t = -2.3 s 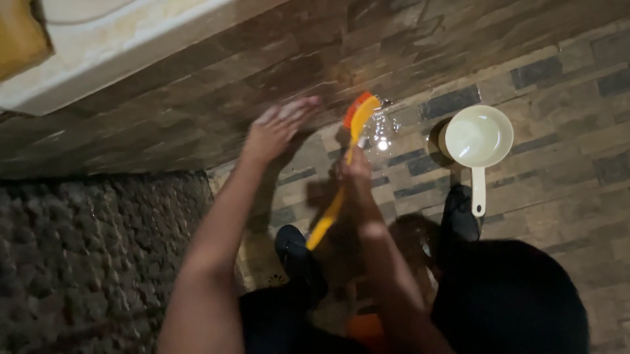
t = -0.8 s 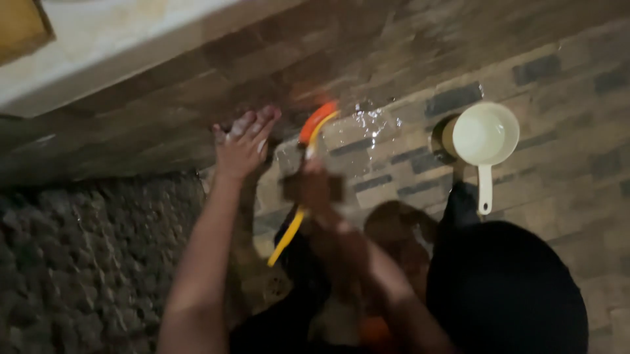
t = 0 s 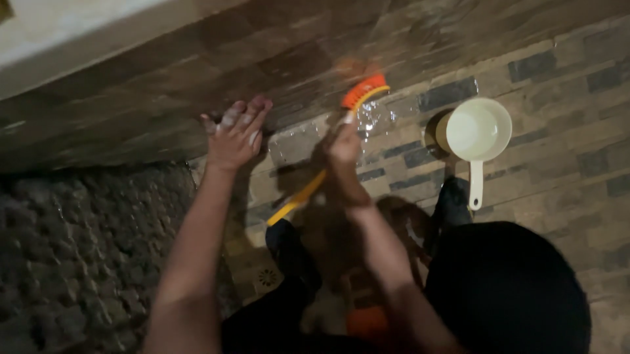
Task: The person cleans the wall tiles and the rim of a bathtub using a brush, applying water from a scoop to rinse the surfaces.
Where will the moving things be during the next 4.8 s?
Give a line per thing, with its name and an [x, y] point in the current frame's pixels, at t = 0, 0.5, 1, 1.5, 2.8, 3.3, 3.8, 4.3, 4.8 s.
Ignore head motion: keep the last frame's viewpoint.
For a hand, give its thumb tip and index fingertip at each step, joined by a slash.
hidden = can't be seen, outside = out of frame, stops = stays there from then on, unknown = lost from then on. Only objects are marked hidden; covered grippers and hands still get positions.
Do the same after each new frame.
yellow long-handled brush with orange bristles: [337, 152] [303, 176] [362, 162] [342, 168] [318, 182] [326, 188] [331, 179] [352, 166] [336, 167]
left hand: [257, 123]/[266, 102] [259, 126]/[268, 106] [318, 157]/[323, 144] [350, 166]/[349, 171] [327, 181]/[327, 179] [330, 184]/[329, 188] [330, 185]/[328, 186] [352, 176]/[349, 170] [336, 178]/[338, 171]
right hand: [333, 128]/[324, 134] [309, 151]/[301, 158] [362, 138]/[352, 145] [483, 114]/[472, 113] [423, 103]/[416, 96] [467, 110]/[455, 107] [395, 93]/[394, 85] [414, 57]/[468, 22] [380, 129]/[394, 113]

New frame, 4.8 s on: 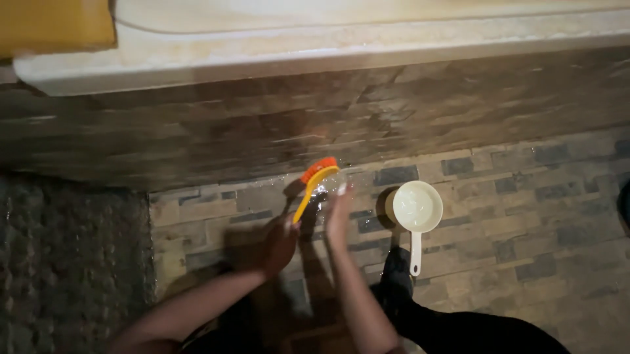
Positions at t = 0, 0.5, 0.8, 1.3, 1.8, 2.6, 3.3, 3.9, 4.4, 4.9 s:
yellow long-handled brush with orange bristles: [298, 213] [425, 138] [422, 132] [353, 146] [372, 155] [379, 178] [332, 253] [371, 261] [495, 305] [432, 255]
red plastic basket with bottle and packets: hidden hidden hidden outside outside outside outside outside [250, 220] [271, 222]
left hand: [298, 224]/[300, 217] [339, 119]/[365, 102] [346, 81]/[377, 59] [314, 53]/[334, 18] [320, 34]/[331, 5] [320, 60]/outside unknown
right hand: [343, 186]/[355, 174] [434, 112]/[480, 91] [413, 111]/[446, 86] [370, 121]/[403, 90] [375, 132]/[401, 102] [389, 132]/[410, 100] [302, 247]/[297, 212] [334, 241]/[328, 204] [484, 258]/[491, 215] [408, 228]/[410, 206]

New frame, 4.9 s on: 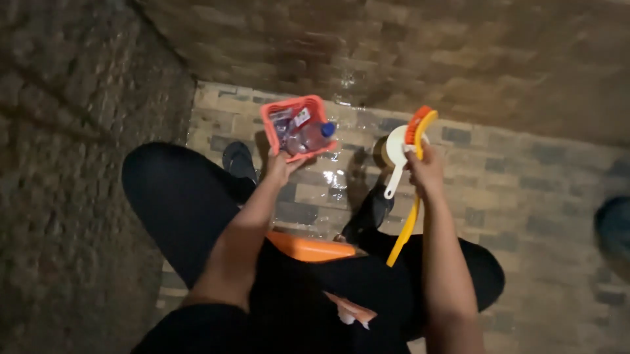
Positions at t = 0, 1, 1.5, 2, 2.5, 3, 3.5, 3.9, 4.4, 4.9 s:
yellow long-handled brush with orange bristles: [416, 187] [343, 167] [331, 184] stops
red plastic basket with bottle and packets: [298, 129] [290, 114] [295, 111] stops
yellow sponge: outside outside [326, 60] [357, 70] [495, 59] [540, 100] [490, 119] [418, 120] [379, 133] [461, 93]
left hand: [290, 155]/[288, 140] [269, 129]/[273, 125] [276, 105]/[273, 91] [297, 87]/[301, 82] [376, 31]/[400, 15] [463, 38]/outside unknown
right hand: [407, 152]/[414, 140] [348, 133]/[362, 124] [322, 121]/[330, 109] [357, 118]/[353, 113] [489, 73]/[475, 76] [484, 137]/[484, 140] [434, 139]/[440, 142] [416, 150]/[411, 142] [446, 129]/[443, 119] [419, 110]/[433, 96]

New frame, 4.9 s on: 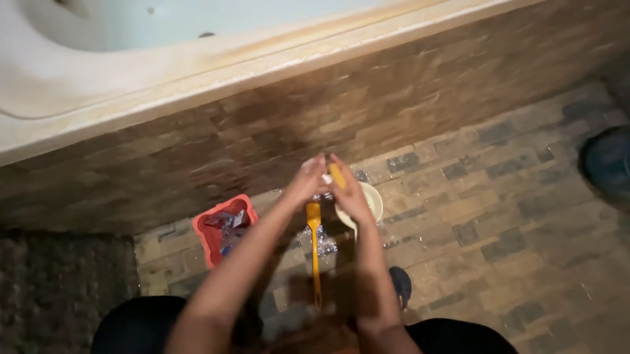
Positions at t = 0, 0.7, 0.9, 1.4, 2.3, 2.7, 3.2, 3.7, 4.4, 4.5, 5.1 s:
yellow sponge: [337, 176] [390, 81] [430, 71] [412, 100] [356, 128] [355, 146] [356, 100] [337, 79] [240, 111] [317, 77] [321, 91]
left hand: [322, 160]/[327, 156] [296, 99]/[310, 45] [295, 104]/[314, 39] [290, 90]/[304, 28] [300, 72]/[279, 38] [304, 74]/[287, 39] [299, 81]/[291, 46] [291, 87]/[277, 48] [265, 80]/[248, 46] [235, 85]/[215, 52] [223, 108]/[198, 78]
right hand: [334, 175]/[339, 154] [387, 78]/[426, 73] [398, 70]/[431, 76] [397, 110]/[425, 111] [352, 142]/[362, 145] [358, 150]/[348, 138] [356, 122]/[381, 118] [344, 92]/[376, 83] [292, 94]/[317, 76] [331, 74]/[364, 59] [329, 99]/[357, 94]

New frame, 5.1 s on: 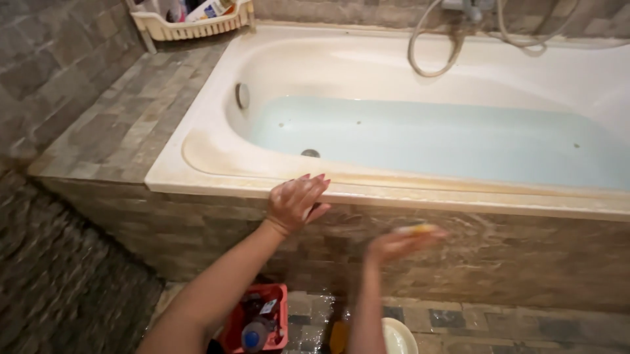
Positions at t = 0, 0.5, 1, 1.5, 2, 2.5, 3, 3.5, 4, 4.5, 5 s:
yellow long-handled brush with orange bristles: [338, 340] [338, 340] [338, 340] [338, 340] [338, 340] [338, 340] outside [406, 280] [421, 278] [364, 274] [335, 273]
yellow sponge: [421, 230] [368, 256] [407, 296] [433, 300] [364, 274] [276, 283] [259, 293] stops
left hand: [331, 205]/[325, 179] [342, 213]/[325, 177] [341, 218]/[318, 185] [328, 219]/[305, 188] [335, 209]/[319, 183] [326, 212]/[318, 188] [326, 227]/[308, 187] [334, 217]/[336, 177] [342, 218]/[360, 180] [350, 207]/[364, 178] [347, 199]/[361, 181]
right hand: [410, 228]/[437, 235] [371, 251]/[395, 258] [408, 290]/[420, 297] [430, 293]/[417, 276] [373, 277]/[360, 271] [283, 280]/[293, 275] [325, 343]/[348, 334] [424, 262]/[455, 260] [436, 260]/[459, 254] [401, 261]/[410, 250] [355, 251]/[364, 236]

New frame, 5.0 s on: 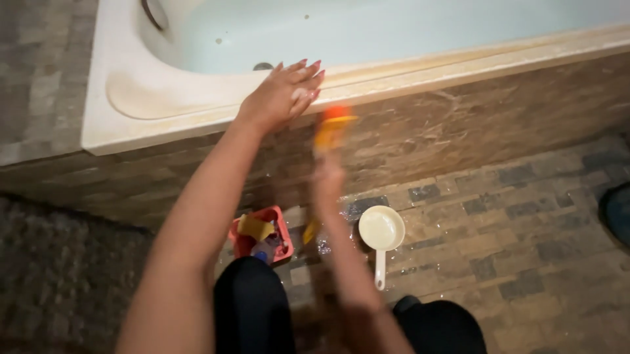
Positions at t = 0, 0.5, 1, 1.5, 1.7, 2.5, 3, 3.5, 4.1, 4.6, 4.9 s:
yellow long-handled brush with orange bristles: [323, 175] [358, 179] [383, 161] [366, 175] [361, 179] [372, 181] [378, 188] [327, 195] [344, 178] [357, 157] [323, 143]
left hand: [313, 98]/[322, 74] [283, 134]/[281, 87] [299, 116]/[273, 86] [296, 113]/[276, 88] [292, 114]/[276, 89] [287, 111]/[271, 87] [286, 110]/[272, 85] [281, 110]/[274, 87] [279, 109]/[269, 88] [292, 120]/[264, 86] [289, 116]/[264, 87]
right hand: [336, 152]/[340, 136] [374, 146]/[391, 131] [392, 148]/[415, 134] [376, 163]/[395, 152] [371, 167]/[387, 153] [388, 166]/[403, 154] [393, 166]/[402, 154] [347, 177]/[358, 166] [363, 161]/[379, 147] [380, 141]/[402, 130] [346, 135]/[365, 117]

